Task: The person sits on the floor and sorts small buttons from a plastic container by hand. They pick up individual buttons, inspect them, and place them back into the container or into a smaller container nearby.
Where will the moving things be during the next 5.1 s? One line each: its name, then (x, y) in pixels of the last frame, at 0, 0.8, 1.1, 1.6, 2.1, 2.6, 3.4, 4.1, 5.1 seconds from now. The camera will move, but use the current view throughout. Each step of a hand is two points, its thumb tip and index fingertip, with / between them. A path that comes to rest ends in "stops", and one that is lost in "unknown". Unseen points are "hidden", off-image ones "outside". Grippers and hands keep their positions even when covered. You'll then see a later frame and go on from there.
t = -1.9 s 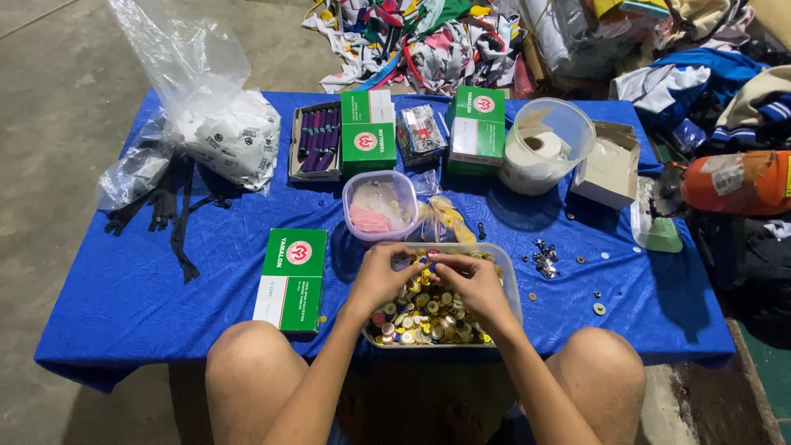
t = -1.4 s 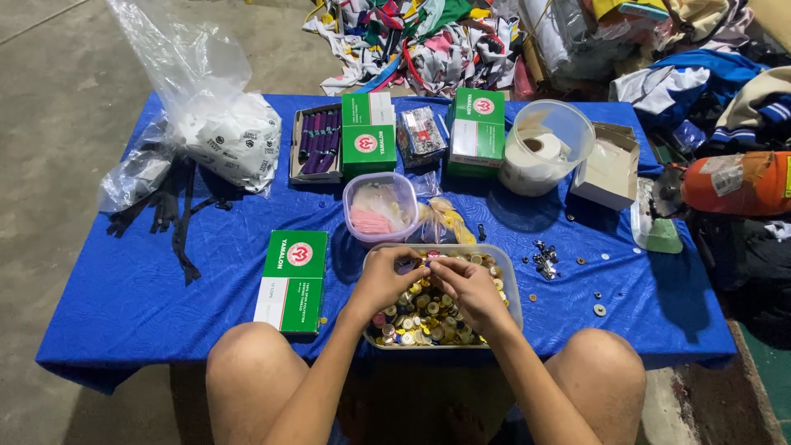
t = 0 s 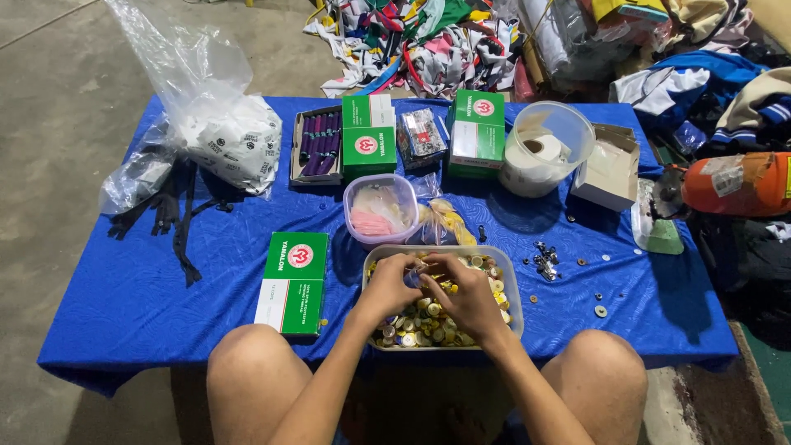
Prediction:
small clear plastic bag of blue buttons: (413, 276) (411, 247) (399, 257) (411, 270) (412, 270) (419, 271) (417, 267) (419, 271) (412, 264)
left hand: (422, 294)/(424, 268) (432, 264)/(417, 244) (416, 272)/(401, 259) (420, 288)/(407, 264) (426, 284)/(414, 263) (427, 285)/(426, 254) (427, 279)/(427, 264) (430, 290)/(426, 276) (427, 275)/(426, 265)
right hand: (424, 278)/(422, 258) (456, 257)/(454, 249) (425, 302)/(429, 263) (426, 304)/(428, 267) (432, 290)/(433, 276) (440, 290)/(426, 276) (435, 279)/(431, 269) (441, 281)/(438, 268) (439, 272)/(444, 263)

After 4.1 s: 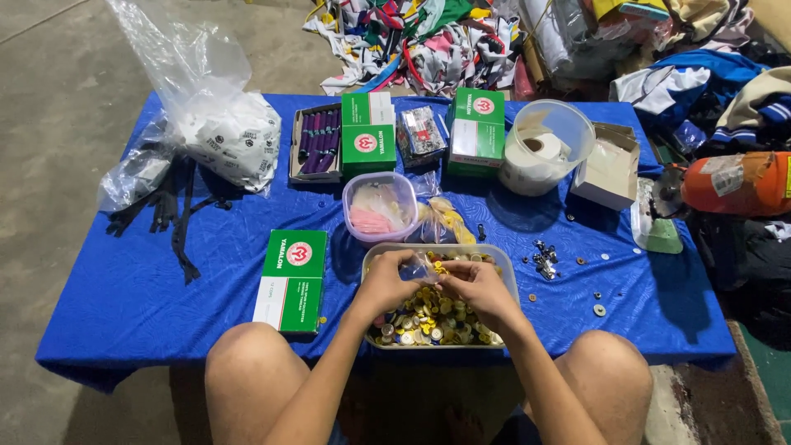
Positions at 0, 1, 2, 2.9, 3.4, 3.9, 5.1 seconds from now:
small clear plastic bag of blue buttons: (417, 268) (410, 261) (411, 262) (411, 261) (420, 272) (423, 271) (401, 257)
left hand: (428, 287)/(423, 274) (425, 272)/(424, 262) (425, 273)/(423, 269) (430, 276)/(416, 259) (431, 292)/(425, 261) (437, 290)/(432, 265) (418, 261)/(405, 257)
right hand: (439, 279)/(436, 265) (437, 269)/(442, 261) (425, 272)/(426, 262) (438, 305)/(433, 299) (436, 273)/(428, 263) (441, 269)/(438, 257) (466, 270)/(469, 257)

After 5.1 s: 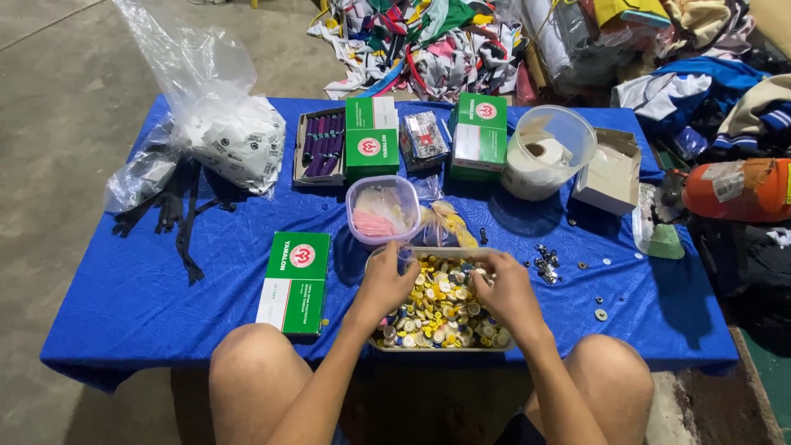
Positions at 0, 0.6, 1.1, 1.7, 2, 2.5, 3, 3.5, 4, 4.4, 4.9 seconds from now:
small clear plastic bag of blue buttons: (404, 258) (400, 252) (397, 250) (387, 242) (395, 256) (411, 267) stops
left hand: (420, 262)/(408, 258) (412, 260)/(404, 253) (407, 257)/(401, 251) (407, 234)/(401, 234) (412, 251)/(404, 250) (429, 275)/(427, 265) (422, 270)/(422, 257) (427, 280)/(422, 263) stops
right hand: (469, 271)/(471, 259) (394, 325)/(437, 275) (440, 286)/(446, 270) (392, 334)/(383, 314) (423, 310)/(417, 298) (420, 288)/(418, 278) (433, 279)/(425, 265) stops

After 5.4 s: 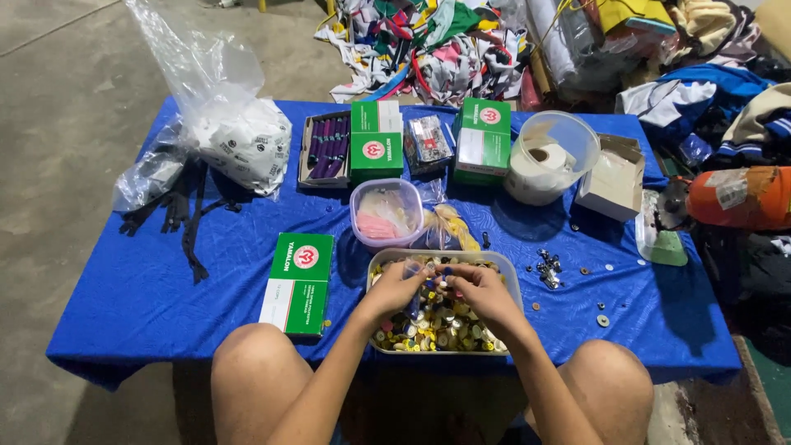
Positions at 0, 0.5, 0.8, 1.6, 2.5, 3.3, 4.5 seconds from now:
left hand: (427, 268)/(430, 273) (434, 275)/(433, 278) (430, 269)/(428, 273) (432, 262)/(432, 265) (418, 256)/(422, 258) (418, 253)/(425, 253) (397, 296)/(398, 292)
right hand: (443, 277)/(433, 265) (439, 288)/(431, 270) (443, 286)/(433, 263) (446, 278)/(435, 260) (430, 277)/(434, 266) (431, 278)/(434, 272) (425, 304)/(427, 299)

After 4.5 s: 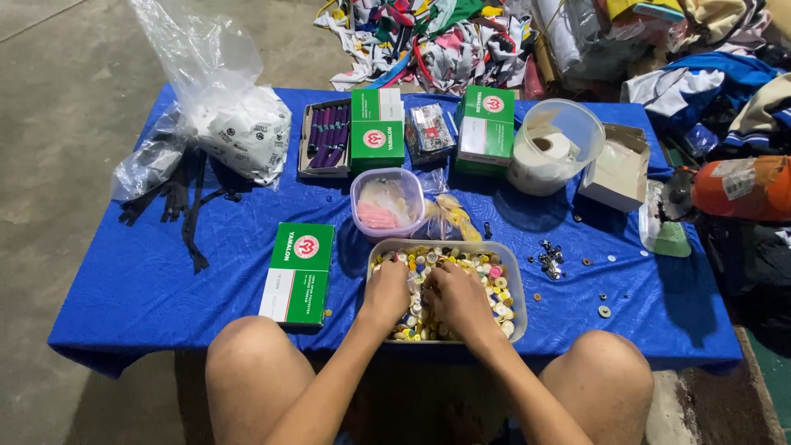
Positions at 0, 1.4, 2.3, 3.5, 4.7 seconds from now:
small clear plastic bag of blue buttons: (412, 284) (407, 276) (409, 276) (423, 267) (406, 265)
left hand: (399, 286)/(401, 282) (425, 246)/(430, 249) (426, 248)/(426, 260) (435, 277)/(434, 268) (421, 224)/(426, 233)
right hand: (427, 294)/(430, 289) (450, 263)/(452, 262) (423, 278)/(420, 259) (433, 267)/(430, 256) (443, 286)/(443, 283)

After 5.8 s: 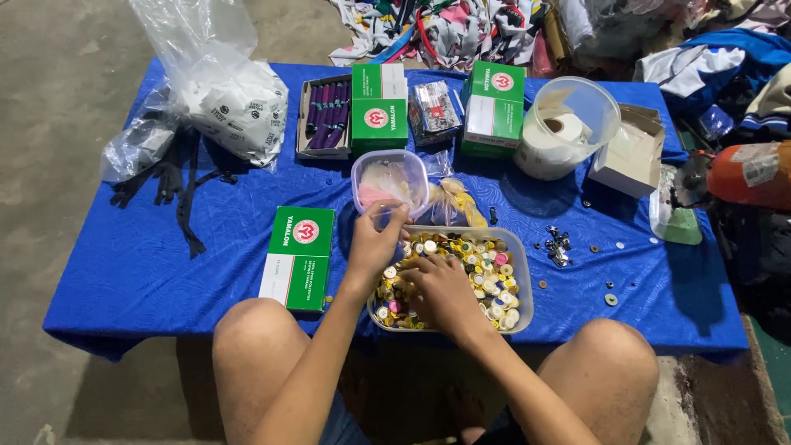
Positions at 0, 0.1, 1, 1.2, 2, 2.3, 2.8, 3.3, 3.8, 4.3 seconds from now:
small clear plastic bag of blue buttons: (384, 222) (384, 222) (403, 242) (405, 243) (408, 247) (423, 251) (425, 260) (405, 244) (411, 242) (426, 253)
blue button: hidden hidden hidden (437, 250) (442, 243) (448, 240) (453, 240) (440, 243) (441, 240) hidden
left hand: (407, 207)/(405, 207) (407, 209)/(406, 207) (423, 235)/(423, 235) (423, 233)/(427, 239) (433, 246)/(428, 244) (446, 264)/(435, 248) (443, 275)/(442, 267) (430, 241)/(430, 238) (434, 237)/(436, 234) (437, 266)/(439, 222)
right hand: (411, 294)/(403, 282) (386, 315)/(392, 302) (419, 265)/(416, 256) (427, 259)/(422, 251) (443, 242)/(432, 237) (448, 241)/(435, 240) (451, 243)/(438, 242) (436, 243)/(430, 240) (436, 247)/(426, 245) (440, 246)/(426, 238)

